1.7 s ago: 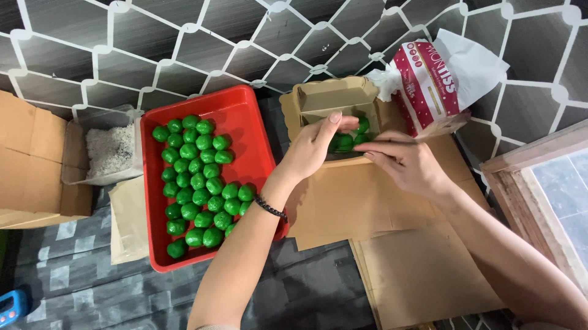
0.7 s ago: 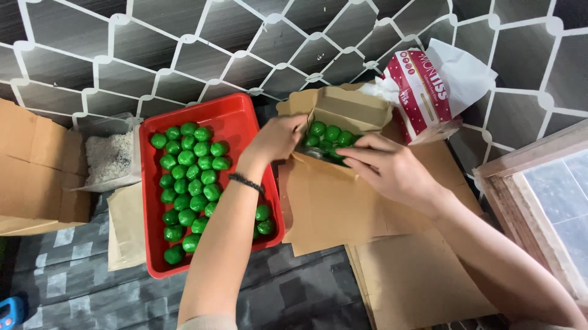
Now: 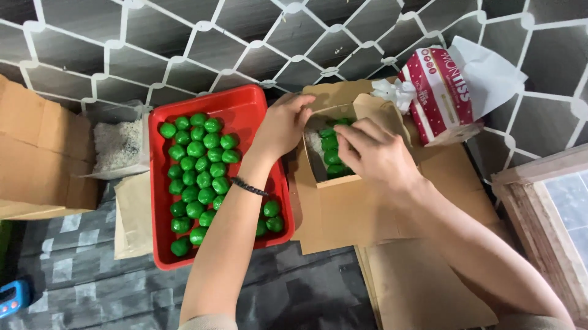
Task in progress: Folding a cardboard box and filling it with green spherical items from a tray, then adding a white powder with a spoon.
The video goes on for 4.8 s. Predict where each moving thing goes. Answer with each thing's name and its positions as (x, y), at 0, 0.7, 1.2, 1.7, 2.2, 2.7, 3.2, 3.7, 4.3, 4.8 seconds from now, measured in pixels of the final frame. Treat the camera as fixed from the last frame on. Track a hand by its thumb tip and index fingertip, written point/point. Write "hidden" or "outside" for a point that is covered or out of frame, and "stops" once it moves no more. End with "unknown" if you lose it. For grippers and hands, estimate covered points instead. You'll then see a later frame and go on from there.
metal spoon: (326, 143) (327, 147) (328, 158) (333, 169) (335, 175) (329, 132) (320, 134) (329, 148) (336, 144) (335, 135)
left hand: (310, 109)/(316, 98) (306, 118)/(308, 104) (308, 118)/(310, 105) (302, 122)/(311, 108) (305, 120)/(312, 109) (301, 118)/(305, 105) (297, 123)/(301, 109) (304, 127)/(310, 109) stops
right hand: (345, 136)/(339, 132) (347, 153)/(341, 152) (349, 163)/(342, 164) (356, 171)/(345, 168) (356, 179)/(347, 177) (345, 127)/(340, 130) (335, 135)/(329, 134) (350, 153)/(342, 151) (361, 149)/(353, 144) (357, 139)/(349, 135)

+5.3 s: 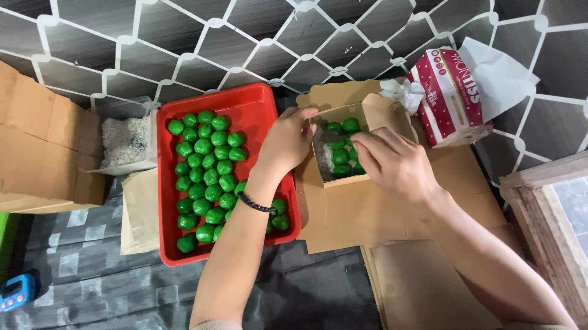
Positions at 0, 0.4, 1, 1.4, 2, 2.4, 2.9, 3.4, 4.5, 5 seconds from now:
metal spoon: (340, 137) (344, 133) (347, 122) (327, 105) (319, 96) (315, 92) (320, 93) (329, 102) (241, 127) (104, 146)
left hand: (310, 124)/(317, 111) (310, 117)/(316, 112) (345, 129)/(350, 125) (332, 102)/(328, 105) (320, 94)/(316, 99) (319, 92)/(314, 95) (326, 94)/(319, 98) (333, 99)/(328, 104) (241, 122)/(237, 118) (101, 147)/(98, 145)
right hand: (362, 140)/(356, 138) (366, 135)/(360, 134) (354, 127)/(351, 124) (354, 143)/(337, 129) (355, 144)/(331, 125) (353, 143)/(328, 117) (356, 140)/(330, 117) (356, 149)/(333, 134) (338, 153)/(327, 141) (347, 151)/(333, 133)

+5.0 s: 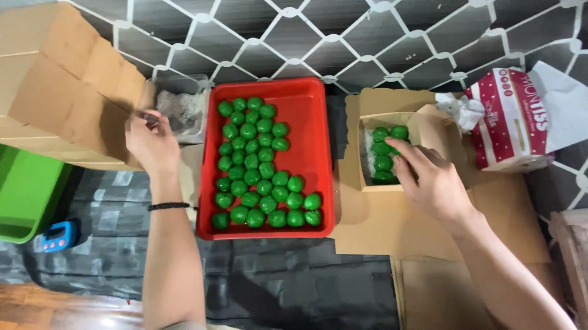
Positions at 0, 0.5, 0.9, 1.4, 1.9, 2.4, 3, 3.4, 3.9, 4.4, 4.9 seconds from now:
small brown cardboard box with hinged lid: (399, 149) (399, 149) (399, 149) (405, 150) (398, 156) (401, 145) (404, 141) (406, 142) (406, 151) (411, 146) (410, 158)
metal spoon: (164, 117) (171, 137) stops
left hand: (160, 118)/(157, 116) (149, 141)/(137, 132) (284, 124)/(281, 121) (382, 117)/(383, 119) (357, 149)/(355, 147) (368, 138)/(354, 134) (368, 121)/(359, 96) (364, 130)/(366, 104) (363, 138)/(370, 120) (367, 114)/(372, 92) (359, 163)/(377, 145)
right hand: (400, 160)/(388, 140) (447, 172)/(443, 159) (453, 218)/(437, 208) (417, 208)/(417, 191) (427, 182)/(428, 168) (441, 139)/(444, 127) (441, 123)/(444, 116) (453, 122)/(465, 113) (458, 144)/(463, 128) (464, 119)/(474, 103) (455, 177)/(454, 144)

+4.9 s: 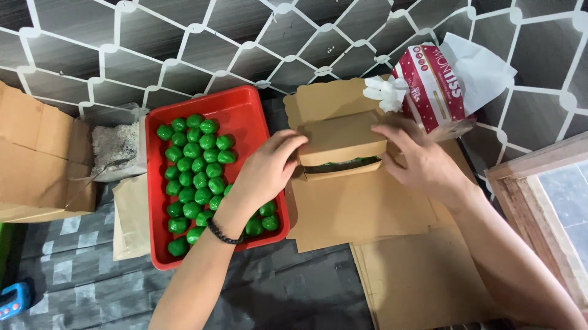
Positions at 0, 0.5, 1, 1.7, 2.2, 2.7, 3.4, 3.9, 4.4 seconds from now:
small brown cardboard box with hinged lid: (340, 145) (340, 145) (340, 144) (342, 146) (342, 146) (342, 147) (341, 146) (341, 145) (331, 124)
left hand: (294, 160)/(306, 138) (305, 176)/(313, 155) (305, 176)/(312, 160) (305, 177)/(313, 162) (314, 177)/(316, 157) (315, 178)/(318, 151) (322, 144)/(297, 127) (322, 135)/(303, 122) (279, 133)/(257, 116)
right hand: (384, 154)/(374, 124) (385, 160)/(377, 144) (381, 164)/(375, 146) (388, 169)/(383, 153) (386, 170)/(379, 153) (381, 171)/(381, 141) (361, 160)/(379, 133) (370, 144)/(372, 130) (376, 123)/(389, 91)

